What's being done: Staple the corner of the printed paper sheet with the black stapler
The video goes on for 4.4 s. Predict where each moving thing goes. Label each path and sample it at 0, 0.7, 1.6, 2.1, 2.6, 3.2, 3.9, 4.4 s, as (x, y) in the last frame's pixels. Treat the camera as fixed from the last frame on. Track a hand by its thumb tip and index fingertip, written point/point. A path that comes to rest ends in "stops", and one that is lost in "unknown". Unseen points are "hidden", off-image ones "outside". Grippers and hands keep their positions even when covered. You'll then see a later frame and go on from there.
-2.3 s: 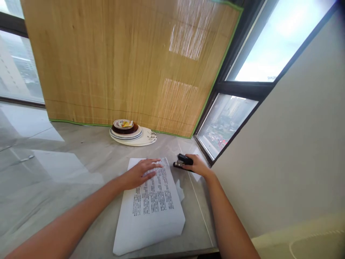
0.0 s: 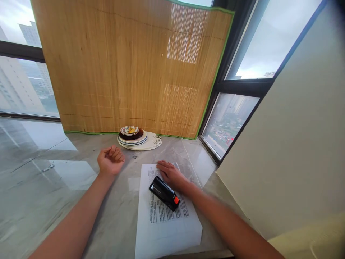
black stapler: (164, 194) (164, 194) (164, 194) (164, 194) (157, 185) (161, 186) (163, 167) (166, 166)
left hand: (113, 147)/(108, 156) (136, 163)/(139, 162) (122, 158)/(115, 157) (139, 157)/(143, 157) (155, 174)/(160, 169) (148, 169)/(159, 170) (146, 153)/(155, 158) (145, 160)/(150, 155)
right hand: (161, 171)/(155, 167) (175, 161)/(173, 163) (175, 164)/(172, 165) (165, 175)/(168, 176) (162, 189)/(154, 177) (178, 186)/(166, 181) (172, 169)/(163, 166) (169, 172)/(168, 166)

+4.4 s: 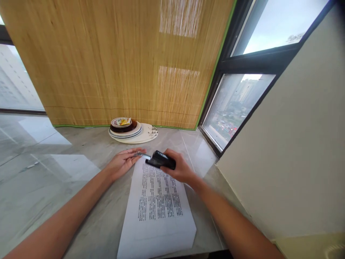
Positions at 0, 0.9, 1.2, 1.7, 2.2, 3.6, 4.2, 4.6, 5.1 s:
black stapler: (161, 160) (153, 179) (160, 178) (160, 178) (159, 165) (167, 161) (159, 170) (170, 154) (181, 159)
small strip of staples: (136, 153) hidden hidden hidden (179, 152) stops
left hand: (137, 155)/(142, 149) (152, 171)/(150, 161) (136, 151)/(137, 149) (130, 152)/(133, 153) (138, 149)/(137, 146) (146, 164)/(151, 165) (151, 169)/(152, 165) (152, 166)/(155, 158) (155, 175)/(160, 167)
right hand: (162, 168)/(161, 161) (153, 173)/(149, 175) (174, 149)/(172, 150) (176, 148)/(175, 150) (161, 170)/(158, 161) (168, 163)/(165, 157) (161, 172)/(156, 166) (170, 157)/(168, 149) (181, 164)/(176, 157)

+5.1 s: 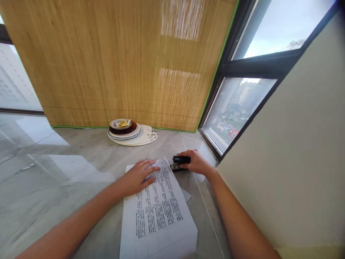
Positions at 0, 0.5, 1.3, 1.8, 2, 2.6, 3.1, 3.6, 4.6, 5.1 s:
black stapler: (181, 163) (177, 166) (174, 172) (172, 174) (172, 172) (171, 175) (170, 176) (170, 176) (180, 170) (165, 158)
printed paper sheet: (156, 210) (148, 215) (144, 215) (145, 217) (144, 216) (143, 217) (143, 218) (143, 218) (142, 217) (142, 213)
left hand: (154, 179)/(159, 170) (149, 182)/(165, 175) (158, 194)/(170, 183) (160, 204)/(172, 187) (159, 207)/(171, 189) (158, 207)/(170, 189) (158, 207)/(170, 189) (158, 208)/(170, 189) (156, 206)/(170, 185) (138, 158)/(144, 156)
right hand: (180, 167)/(176, 160) (177, 171)/(173, 164) (169, 175)/(166, 169) (165, 179)/(160, 172) (164, 176)/(161, 170) (164, 179)/(159, 175) (164, 179)/(161, 178) (164, 180)/(160, 178) (178, 176)/(180, 171) (163, 164)/(169, 165)

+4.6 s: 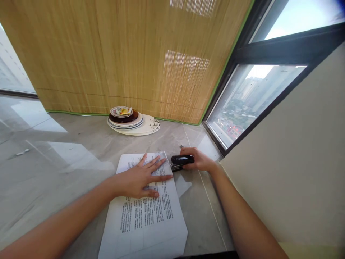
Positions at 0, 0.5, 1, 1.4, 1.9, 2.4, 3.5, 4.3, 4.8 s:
black stapler: (182, 162) (167, 150) (134, 183) (136, 183) (135, 183) (136, 182) (171, 180) (149, 180) (149, 180)
printed paper sheet: (143, 207) (144, 204) (144, 204) (144, 204) (144, 204) (144, 204) (144, 204) (172, 204) (122, 202)
left hand: (159, 198)/(173, 177) (139, 148)/(146, 146) (137, 147)/(141, 147) (147, 156)/(149, 155) (150, 159)/(152, 158) (148, 156)/(151, 156) (152, 163)/(159, 157) (140, 145)/(146, 144) (115, 133)/(119, 132)
right hand: (182, 169)/(183, 163) (166, 155)/(172, 156) (139, 193)/(143, 186) (139, 194)/(141, 185) (138, 193)/(137, 182) (139, 194)/(139, 183) (172, 189)/(176, 183) (163, 162)/(170, 150) (123, 157)/(136, 145)

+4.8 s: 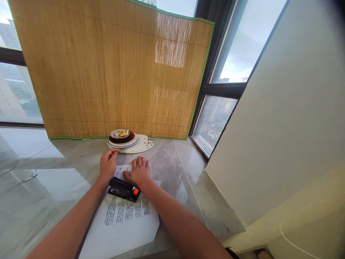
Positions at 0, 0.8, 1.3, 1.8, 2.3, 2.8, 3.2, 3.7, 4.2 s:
black stapler: (124, 190) (124, 190) (124, 190) (145, 190) (156, 169) stops
printed paper sheet: (125, 213) (150, 212) (160, 199) stops
left hand: (117, 152)/(120, 151) (137, 166)/(142, 161) (134, 163)/(138, 160) (144, 172)/(149, 171) (146, 176)/(148, 170) (147, 179)/(148, 171) stops
right hand: (124, 173)/(134, 161) (147, 184)/(140, 180) (153, 173)/(147, 173) (154, 189)/(148, 181) (162, 171)/(158, 164) (160, 171)/(156, 164) (168, 160)/(167, 165) (169, 163)/(169, 168) (169, 163)/(169, 168)

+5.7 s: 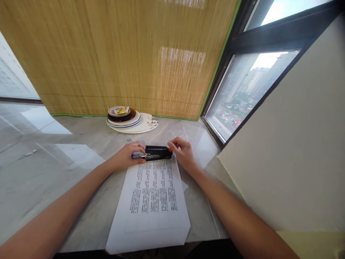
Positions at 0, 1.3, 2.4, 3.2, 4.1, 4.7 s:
black stapler: (158, 153) (162, 148) (156, 149) (157, 149) (162, 143) (153, 164)
left hand: (147, 161)/(145, 157) (142, 152)/(142, 148) (140, 147)/(144, 146) (138, 146)/(142, 145) (138, 144)/(140, 145) (136, 140)/(137, 141)
right hand: (169, 143)/(168, 148) (167, 149)/(166, 145) (166, 156)/(156, 156) (166, 158)/(155, 159) (172, 148)/(164, 144) (156, 170)/(161, 161)

